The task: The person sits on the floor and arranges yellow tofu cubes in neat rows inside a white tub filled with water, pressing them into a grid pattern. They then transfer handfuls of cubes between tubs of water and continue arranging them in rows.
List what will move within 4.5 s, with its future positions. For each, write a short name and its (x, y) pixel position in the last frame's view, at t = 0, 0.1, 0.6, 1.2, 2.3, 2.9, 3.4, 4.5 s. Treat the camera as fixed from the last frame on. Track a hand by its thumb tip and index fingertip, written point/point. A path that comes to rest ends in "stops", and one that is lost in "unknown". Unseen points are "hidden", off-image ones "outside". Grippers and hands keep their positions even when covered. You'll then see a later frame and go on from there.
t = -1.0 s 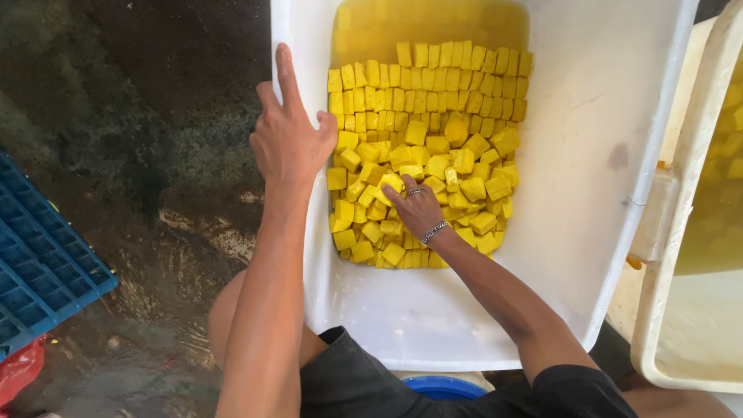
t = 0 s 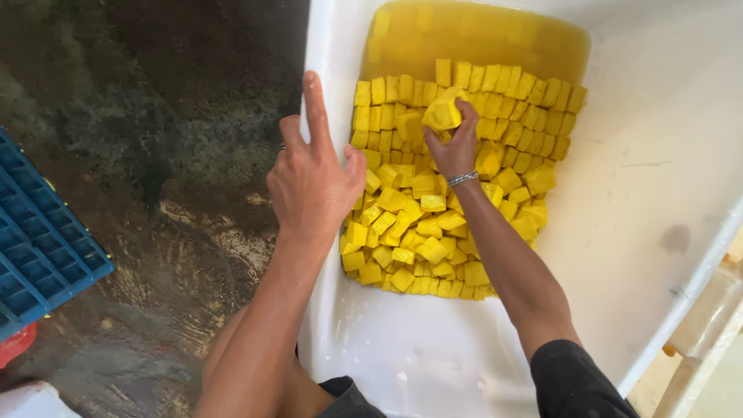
handful of yellow tofu cubes: (445, 111) (424, 110) (422, 103) (411, 27) (411, 64) (403, 65) (392, 69) (376, 68)
right hand: (423, 123)/(457, 92) (409, 125)/(436, 96) (396, 120)/(426, 88) (418, 60)/(422, 14) (442, 81)/(422, 61) (409, 77)/(412, 55) (403, 85)/(402, 67) (382, 81)/(372, 65)

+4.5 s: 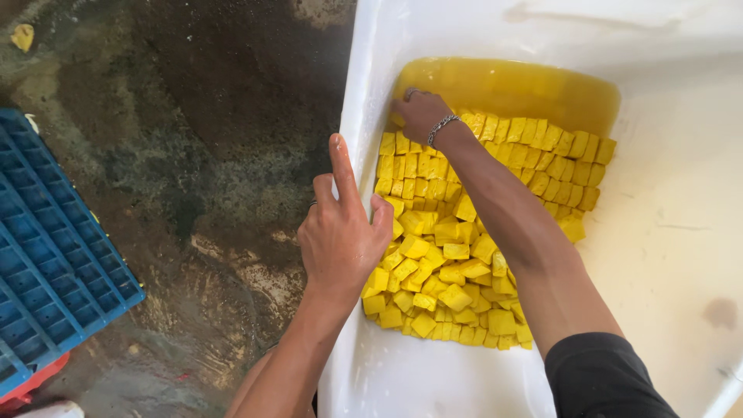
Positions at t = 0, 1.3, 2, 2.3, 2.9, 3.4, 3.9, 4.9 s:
handful of yellow tofu cubes: (401, 117) (440, 118) stops
yellow tofu cube: hidden (455, 263) (442, 210) (399, 111) (399, 118) (402, 128) stops
handful of yellow tofu cubes: hidden hidden hidden hidden hidden hidden (534, 215) (493, 241)
left hand: (374, 202)/(331, 136) (374, 172)/(332, 112) (373, 173)/(324, 108) (368, 178)/(319, 117) (366, 176)/(313, 117) (355, 160)/(303, 107) (354, 153)/(304, 103) (360, 146)/(308, 99)
right hand: (406, 126)/(397, 111) (459, 256)/(467, 248) (450, 214)/(444, 198) (405, 127)/(404, 106) (402, 120)/(402, 99) (474, 215)/(469, 197) (517, 224)/(543, 219) (477, 249)/(505, 234)

